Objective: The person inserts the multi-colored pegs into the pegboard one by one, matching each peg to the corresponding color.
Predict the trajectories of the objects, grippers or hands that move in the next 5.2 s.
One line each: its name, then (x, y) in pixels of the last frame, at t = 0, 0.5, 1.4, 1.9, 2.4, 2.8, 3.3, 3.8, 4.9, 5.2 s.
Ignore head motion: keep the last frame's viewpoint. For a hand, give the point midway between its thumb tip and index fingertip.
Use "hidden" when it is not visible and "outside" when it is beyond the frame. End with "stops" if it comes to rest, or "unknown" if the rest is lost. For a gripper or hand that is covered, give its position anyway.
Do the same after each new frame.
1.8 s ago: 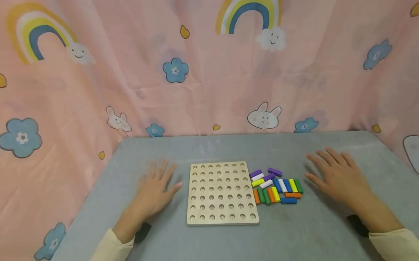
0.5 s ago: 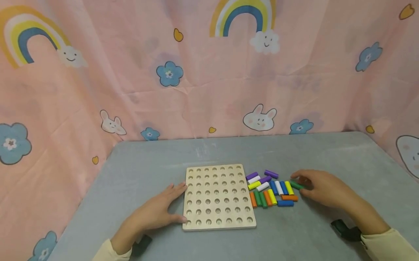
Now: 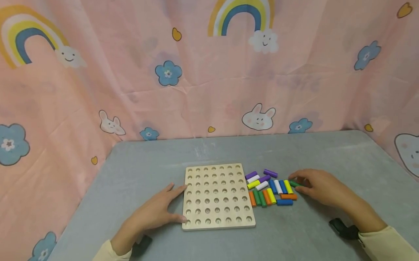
green peg: (294, 184) (293, 180) (294, 178) (283, 172) (255, 166) (230, 168) (206, 167) (191, 165) (190, 168) (189, 168)
right hand: (296, 185) (295, 181) (297, 180) (285, 173) (258, 168) (235, 169) (211, 167) (196, 165) (196, 167) (204, 168)

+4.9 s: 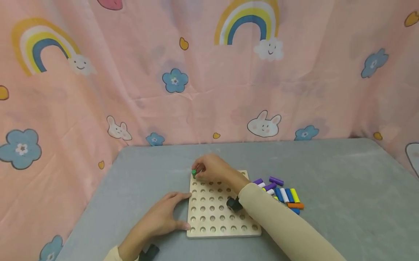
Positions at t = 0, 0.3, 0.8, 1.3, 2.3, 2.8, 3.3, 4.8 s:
right hand: (200, 173) (209, 173) (256, 187) (283, 184) (271, 202) (267, 208) (270, 207) (270, 205)

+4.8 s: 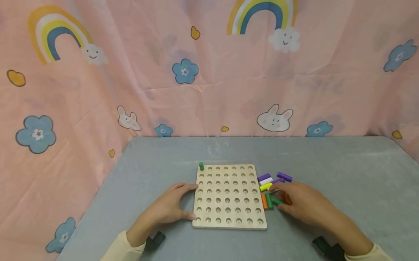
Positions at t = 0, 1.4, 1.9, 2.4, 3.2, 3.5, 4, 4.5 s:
green peg: (276, 201) (270, 186) (243, 173) (228, 166) (212, 163) (210, 164) stops
right hand: (277, 201) (272, 189) (248, 175) (232, 168) (217, 165) (215, 164) (214, 167) (229, 169)

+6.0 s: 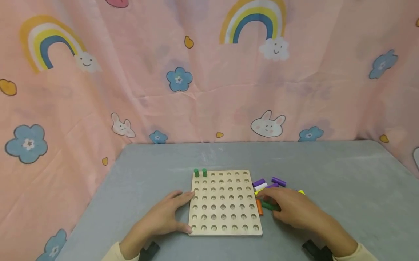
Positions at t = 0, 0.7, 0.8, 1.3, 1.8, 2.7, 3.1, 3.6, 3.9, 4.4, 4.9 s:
green peg: (268, 206) (267, 206) (266, 203) (265, 201) (265, 200) (238, 177) (225, 171) (215, 170) stops
right hand: (270, 205) (267, 206) (267, 206) (268, 204) (268, 203) (241, 180) (228, 173) (219, 171) (217, 171) (217, 170) (244, 177)

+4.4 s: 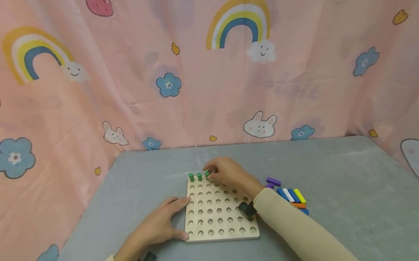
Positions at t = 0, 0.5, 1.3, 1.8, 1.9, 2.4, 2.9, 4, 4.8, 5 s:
orange peg: (299, 205) (299, 205) (299, 205) (295, 205) (295, 205) (293, 207) (290, 203) (269, 184) (214, 178) (209, 176)
right hand: (211, 173) (238, 179) (288, 196) (299, 205) (299, 205) (297, 208) (292, 204) (270, 187) (218, 180) (212, 178)

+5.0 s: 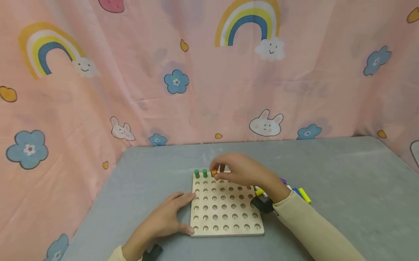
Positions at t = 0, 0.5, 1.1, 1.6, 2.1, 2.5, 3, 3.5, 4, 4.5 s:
orange peg: (215, 173) (199, 175) (196, 179) stops
right hand: (218, 175) (204, 175) (200, 179) (207, 181) (242, 188) (270, 199) (282, 204) (277, 208) stops

